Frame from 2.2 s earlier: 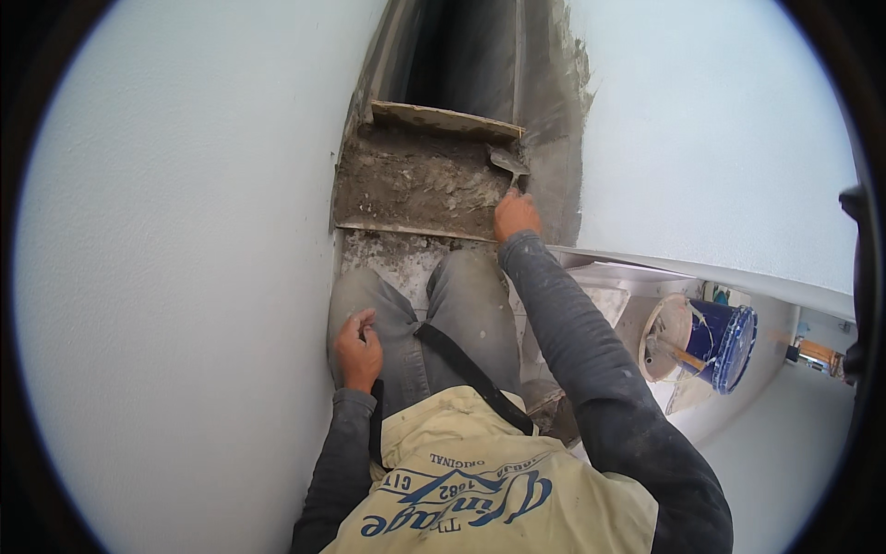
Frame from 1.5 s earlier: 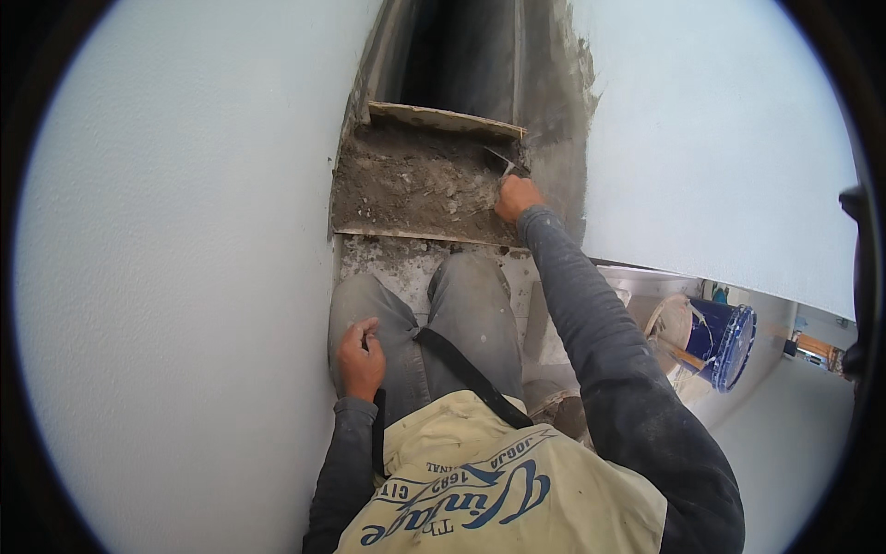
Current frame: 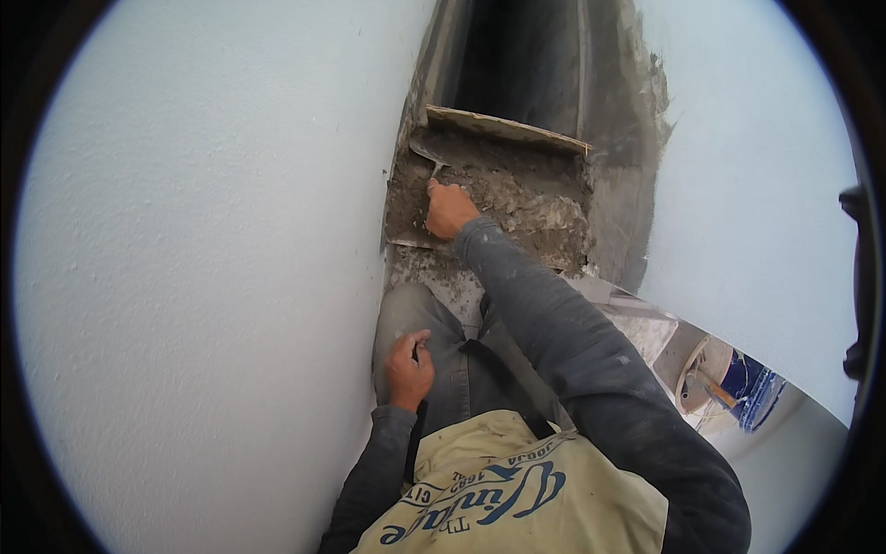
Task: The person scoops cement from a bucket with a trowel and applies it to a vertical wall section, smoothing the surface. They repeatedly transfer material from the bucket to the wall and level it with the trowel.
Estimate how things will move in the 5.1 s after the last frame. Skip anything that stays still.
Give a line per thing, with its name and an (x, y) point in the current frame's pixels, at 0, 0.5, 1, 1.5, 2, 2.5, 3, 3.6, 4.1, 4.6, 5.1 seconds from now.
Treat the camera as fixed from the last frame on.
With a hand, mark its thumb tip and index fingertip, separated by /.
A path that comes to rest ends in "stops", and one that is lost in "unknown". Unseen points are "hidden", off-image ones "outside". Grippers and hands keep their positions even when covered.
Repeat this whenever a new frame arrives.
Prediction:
pointed trowel with wooden handle: (436, 165) (468, 176) (501, 184) (493, 174) (519, 181) (546, 183) (566, 206) (555, 212) (599, 429) (627, 511) (643, 511)
left hand: (419, 346)/(423, 334) (418, 344)/(423, 331) (418, 341)/(423, 328) (418, 341)/(423, 328) (418, 342)/(423, 328) (416, 342)/(421, 330) (415, 336)/(421, 324) (410, 333)/(416, 320) (477, 300)/(467, 295) (591, 417)/(604, 403) (638, 433)/(654, 425)
right hand: (435, 216)/(434, 188) (480, 221)/(472, 191) (521, 181)/(511, 187) (517, 212)/(512, 196) (543, 220)/(534, 205) (553, 218)/(554, 213) (566, 230)/(567, 231) (569, 220)/(562, 225) (582, 465)/(589, 450) (606, 509)/(605, 513) (616, 508)/(614, 512)

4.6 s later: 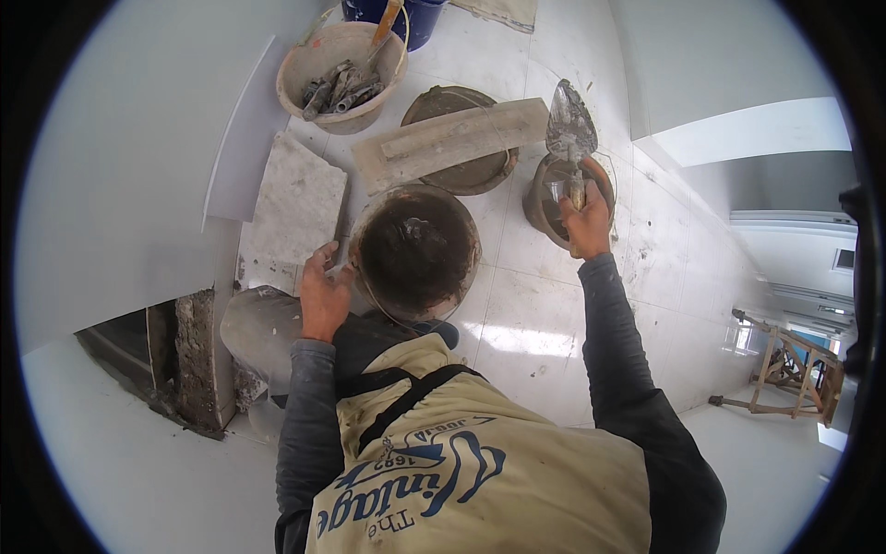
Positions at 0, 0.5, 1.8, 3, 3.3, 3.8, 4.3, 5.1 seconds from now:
pointed trowel with wooden handle: (573, 155) (558, 137) (537, 236) (187, 314) (164, 412) (194, 504) (198, 499) (212, 267)
long wooden plastering float: (451, 143) (454, 136) outside outside stops
nearly empty dark mortar bucket: (415, 253) (415, 253) (415, 253) (520, 309) (509, 324) (509, 324) (509, 324) hidden
bucket full of wet cement: (458, 140) (458, 140) (458, 140) (458, 140) (456, 141) (428, 205) (288, 246) (239, 266)
left hand: (345, 266)/(333, 245) (422, 157)/(413, 131) outside (246, 367)/(236, 362) (233, 432)/(219, 432) (240, 488)/(232, 494) (253, 488)/(243, 492) (288, 316)/(263, 293)
right hand: (558, 194)/(570, 193) (535, 193)/(544, 195) (521, 283)/(530, 288) (568, 301)/(567, 282) (489, 124)/(500, 128) (456, 79)/(477, 100) (276, 164)/(304, 184) (310, 308)/(282, 259)

